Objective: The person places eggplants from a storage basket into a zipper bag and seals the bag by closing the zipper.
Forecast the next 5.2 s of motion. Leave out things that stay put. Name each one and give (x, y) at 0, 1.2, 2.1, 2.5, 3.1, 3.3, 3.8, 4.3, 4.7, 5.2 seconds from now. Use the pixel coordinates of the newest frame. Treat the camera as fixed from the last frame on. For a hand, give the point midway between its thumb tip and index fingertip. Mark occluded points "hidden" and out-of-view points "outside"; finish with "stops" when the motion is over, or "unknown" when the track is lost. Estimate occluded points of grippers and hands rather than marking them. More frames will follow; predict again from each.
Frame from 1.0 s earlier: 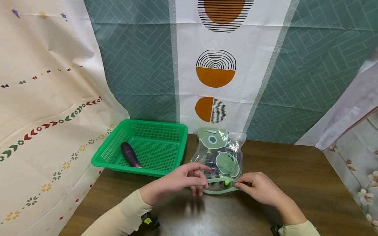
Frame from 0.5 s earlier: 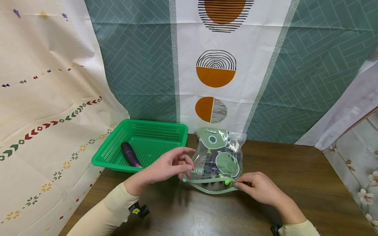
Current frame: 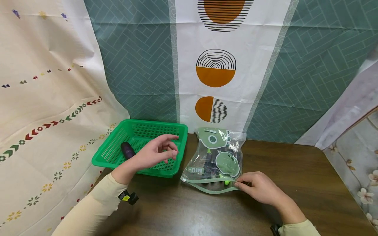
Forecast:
purple eggplant: (128, 151) (128, 151) (134, 157) (134, 157) (137, 158) (138, 157) (142, 153) (148, 150) (155, 145) (160, 140)
left hand: (176, 146) (145, 145) (130, 153) (130, 153) (130, 154) (132, 156) (138, 157) (142, 155) (149, 154) (156, 149)

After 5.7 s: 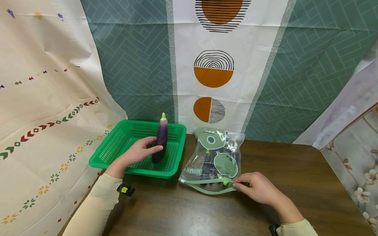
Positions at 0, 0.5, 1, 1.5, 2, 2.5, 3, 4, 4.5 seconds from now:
purple eggplant: (161, 139) (169, 140) (176, 142) (189, 154) (200, 167) (207, 179) (208, 187) (206, 200) (204, 204)
left hand: (160, 145) (167, 145) (175, 147) (189, 156) (199, 168) (206, 180) (206, 189) (204, 203) (203, 206)

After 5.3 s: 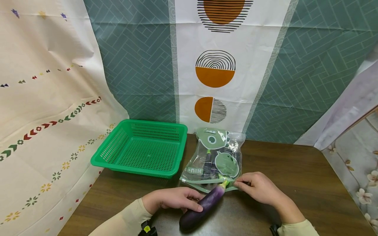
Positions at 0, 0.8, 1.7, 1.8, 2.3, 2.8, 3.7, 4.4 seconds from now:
purple eggplant: (204, 206) (202, 201) (202, 196) (201, 195) (201, 191) (201, 190) (205, 186) (206, 182)
left hand: (204, 209) (201, 204) (200, 199) (200, 198) (201, 193) (201, 191) (203, 197) (203, 198)

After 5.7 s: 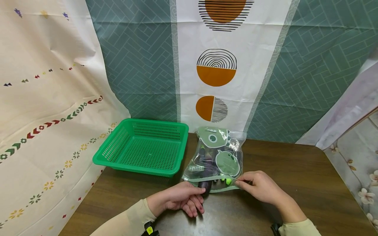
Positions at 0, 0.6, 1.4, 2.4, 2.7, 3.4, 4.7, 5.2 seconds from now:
left hand: (202, 198) (205, 194) (205, 189) (198, 192) (195, 182) (195, 172) (195, 179) (195, 180)
right hand: (235, 185) (235, 185) (235, 185) (240, 177) (242, 174) (243, 174) (242, 173) (222, 179)

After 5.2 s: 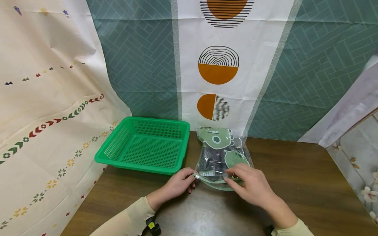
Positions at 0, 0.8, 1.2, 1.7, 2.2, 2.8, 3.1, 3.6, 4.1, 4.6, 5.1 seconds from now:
right hand: (224, 178) (200, 179) (198, 179) (197, 179) (197, 179) (198, 179) (199, 179) (202, 181) (207, 183) (212, 185) (217, 186)

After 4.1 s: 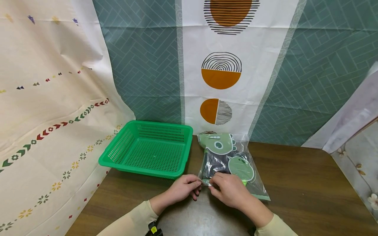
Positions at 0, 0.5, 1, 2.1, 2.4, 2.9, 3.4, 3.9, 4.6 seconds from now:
right hand: (209, 187) (214, 189) (220, 191) (232, 193) (236, 193) (242, 194) (247, 194) (252, 195) (258, 195)

